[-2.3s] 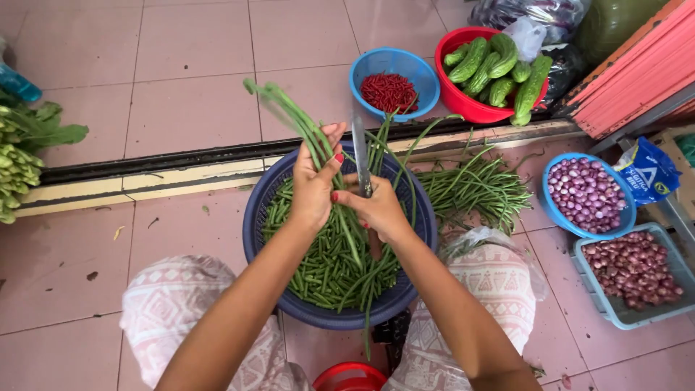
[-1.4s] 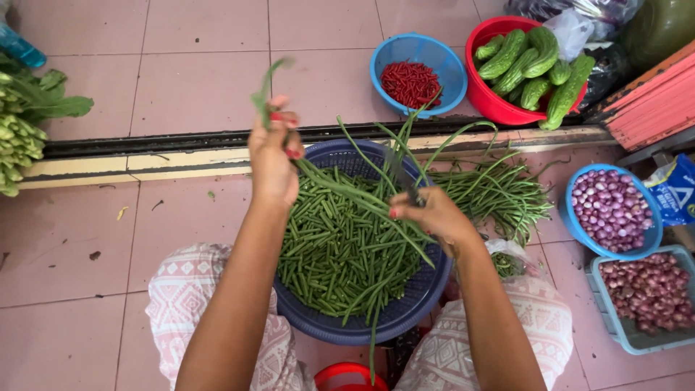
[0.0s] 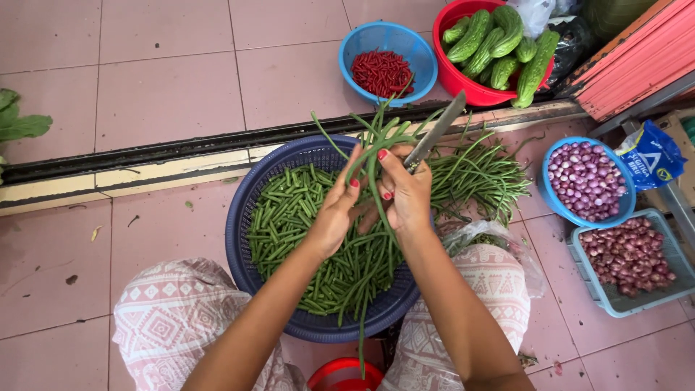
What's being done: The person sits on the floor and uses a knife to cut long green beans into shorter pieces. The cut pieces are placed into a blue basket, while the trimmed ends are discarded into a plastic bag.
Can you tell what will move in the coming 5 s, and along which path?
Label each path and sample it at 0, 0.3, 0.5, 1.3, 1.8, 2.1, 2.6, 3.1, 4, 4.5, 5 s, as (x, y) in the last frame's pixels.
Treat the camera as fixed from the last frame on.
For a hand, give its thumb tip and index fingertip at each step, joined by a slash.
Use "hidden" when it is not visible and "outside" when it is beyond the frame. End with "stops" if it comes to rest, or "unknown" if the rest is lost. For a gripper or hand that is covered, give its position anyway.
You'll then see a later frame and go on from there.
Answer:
knife with wooden handle: (410, 162) (397, 168) (387, 173) (386, 166) (397, 169) (390, 167) (401, 160) (367, 175) (377, 193) (406, 228) (401, 211)
bunch of long green beans: (369, 168) (353, 186) (349, 197) (347, 194) (357, 191) (352, 192) (353, 198) (338, 199) (361, 216) (393, 239) (354, 198)
left hand: (355, 180)/(356, 151) (360, 193)/(369, 194) (360, 209)/(359, 216) (337, 165)/(346, 156) (352, 176)/(358, 148) (344, 174)/(346, 158) (350, 190)/(362, 179) (340, 175)/(349, 184) (371, 214)/(363, 220) (396, 240)/(389, 238) (357, 196)/(359, 194)
right hand: (385, 154)/(393, 155) (361, 170)/(369, 168) (351, 175)/(362, 173) (351, 172)/(360, 169) (360, 168)/(366, 165) (357, 170)/(362, 167) (375, 162)/(374, 161) (363, 189)/(354, 152) (375, 215)/(386, 193) (409, 250)/(414, 223) (488, 238)/(514, 216)

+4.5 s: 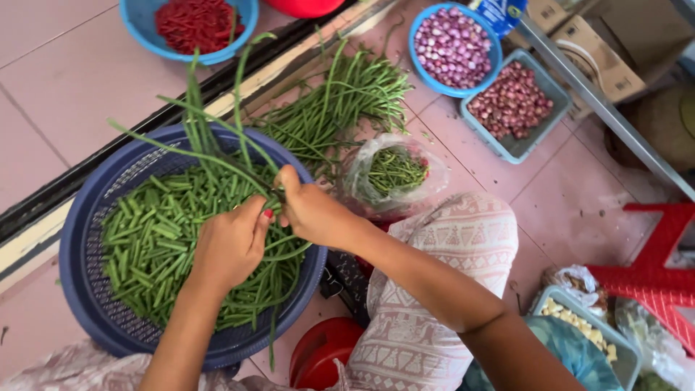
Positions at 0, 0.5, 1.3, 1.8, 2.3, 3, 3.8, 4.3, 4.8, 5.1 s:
knife with wooden handle: (276, 193) (256, 179) (218, 152) (224, 124) (176, 166) (220, 160) (228, 125) (181, 161) (213, 159) (210, 159)
bunch of long green beans: (266, 212) (185, 196) (202, 207) (188, 197) (167, 192) (189, 186) (177, 181) (180, 190) (184, 194) (193, 204)
left hand: (266, 213)/(260, 213) (185, 193)/(192, 187) (204, 181)/(225, 189) (189, 195)/(208, 190) (171, 182)/(193, 189) (192, 179)/(209, 189) (172, 180)/(190, 186) (178, 176)/(198, 188) (160, 173)/(202, 196) (174, 179)/(217, 205)
right hand: (291, 213)/(281, 184) (374, 155)/(388, 121) (190, 173)/(195, 167) (195, 142)/(201, 140) (192, 180)/(144, 139) (205, 179)/(189, 150) (194, 134)/(194, 113) (191, 179)/(164, 143) (200, 185)/(185, 156) (187, 176)/(192, 175)

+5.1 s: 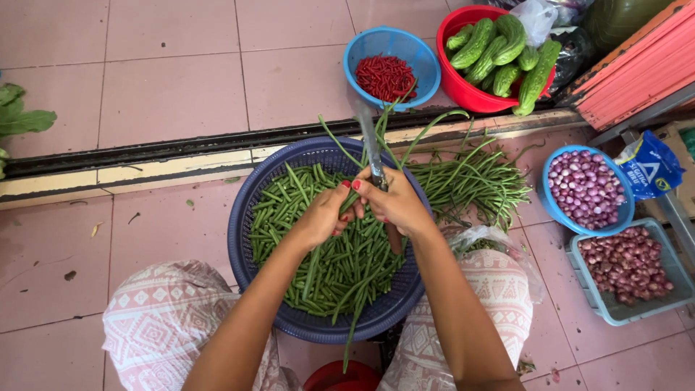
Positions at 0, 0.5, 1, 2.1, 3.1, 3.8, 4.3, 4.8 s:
knife with wooden handle: (379, 179) (400, 165) (357, 178) (417, 161) (363, 174) (393, 175) (375, 174) (353, 183)
bunch of long green beans: (345, 204) (344, 184) (332, 196) (356, 185) (350, 192) (349, 205) (340, 183) (340, 191)
left hand: (345, 180)/(356, 214) (342, 182)/(349, 197) (334, 178)/(341, 196) (352, 190)/(360, 200) (351, 197)/(348, 201) (346, 193)/(361, 208) (334, 187)/(332, 196) (343, 187)/(342, 199)
right hand: (358, 183)/(358, 184) (378, 160)/(384, 147) (356, 187)/(352, 153) (392, 155)/(391, 159) (358, 195)/(370, 174) (370, 176)/(372, 179) (364, 186)/(367, 150) (351, 195)/(355, 169)

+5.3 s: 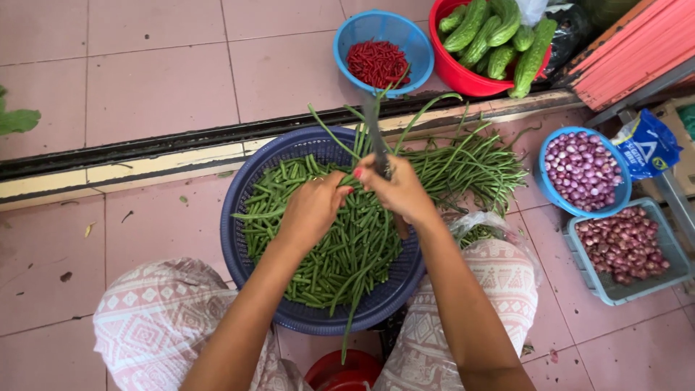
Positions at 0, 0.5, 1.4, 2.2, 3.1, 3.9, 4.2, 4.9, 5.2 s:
knife with wooden handle: (382, 166) (378, 167) (354, 168) (372, 173) (390, 165) (357, 167) (367, 173) (395, 152) (389, 156)
bunch of long green beans: (339, 182) (343, 189) (337, 174) (344, 177) (346, 173) (348, 181) (350, 178) (342, 199) (348, 180)
left hand: (349, 187)/(342, 185) (348, 196)/(352, 197) (334, 174)/(343, 187) (343, 183)/(347, 188) (338, 177)/(341, 191) (346, 184)/(341, 188) (348, 182)/(341, 185) (338, 184)/(357, 198) (339, 182)/(344, 200)
right hand: (361, 169)/(360, 168) (358, 172)/(358, 174) (354, 182)/(344, 139) (352, 182)/(357, 161) (369, 164)/(374, 134) (356, 184)/(363, 163) (354, 183)/(369, 164) (371, 160)/(372, 160) (364, 161)/(368, 152)

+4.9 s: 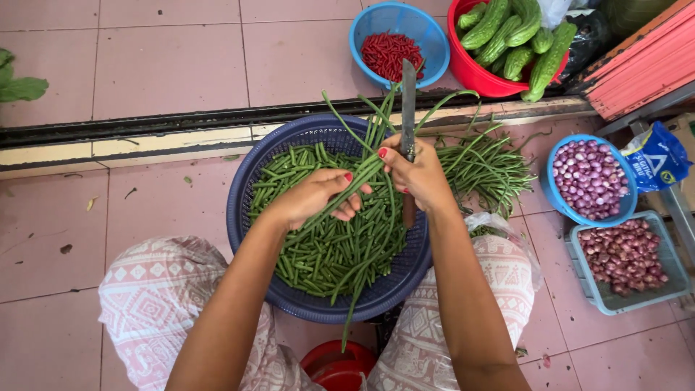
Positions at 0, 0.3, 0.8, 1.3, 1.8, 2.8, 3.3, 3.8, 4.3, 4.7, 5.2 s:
knife with wooden handle: (407, 147) (401, 150) (356, 164) (374, 172) (451, 171) (402, 158) (359, 171) (378, 174) (367, 175) (356, 177) (380, 168)
bunch of long green beans: (350, 190) (357, 171) (344, 170) (351, 182) (344, 214) (346, 198) (338, 195) (342, 211) (335, 192) (334, 197) (328, 166)
left hand: (347, 175)/(365, 190) (348, 172)/(351, 192) (339, 162)/(340, 176) (348, 174)/(348, 184) (358, 196)/(373, 204) (346, 190)/(358, 195) (341, 188)/(351, 193) (347, 194)/(357, 200) (336, 182)/(347, 188) (337, 182)/(346, 189) (334, 165)/(340, 160)
right hand: (382, 153)/(383, 153) (375, 153)/(379, 145) (357, 182)/(349, 142) (357, 181)/(366, 159) (428, 177)/(434, 175) (380, 160)/(384, 138) (359, 189)/(364, 164) (357, 181)/(358, 179) (363, 183)/(349, 148) (358, 190)/(352, 162) (363, 177)/(364, 162)

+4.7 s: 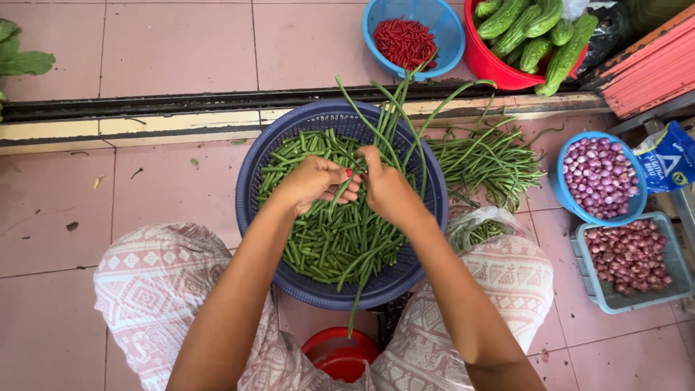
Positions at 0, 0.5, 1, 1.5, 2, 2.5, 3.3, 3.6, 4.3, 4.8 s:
knife with wooden handle: (366, 167) (391, 159) (371, 154) (368, 159) (371, 160) (411, 191) (510, 201) (419, 198) (422, 196) (435, 203)
bunch of long green beans: (343, 187) (338, 154) (346, 151) (357, 158) (357, 160) (382, 176) (404, 185) (401, 190) (413, 207) (408, 200)
left hand: (346, 171)/(355, 179) (344, 154)/(350, 150) (345, 148)/(344, 141) (350, 153)/(350, 148) (349, 157)/(349, 154) (368, 171)/(369, 171) (388, 189)/(387, 186) (392, 192)/(391, 188) (412, 215)/(413, 210) (398, 201)/(402, 200)
right hand: (367, 181)/(363, 151) (374, 167)/(374, 152) (365, 173)/(374, 137) (366, 171)/(371, 144) (367, 167)/(366, 154) (391, 187)/(396, 172) (499, 203)/(511, 175) (412, 213)/(425, 179) (414, 206)/(420, 197) (418, 200)/(406, 186)

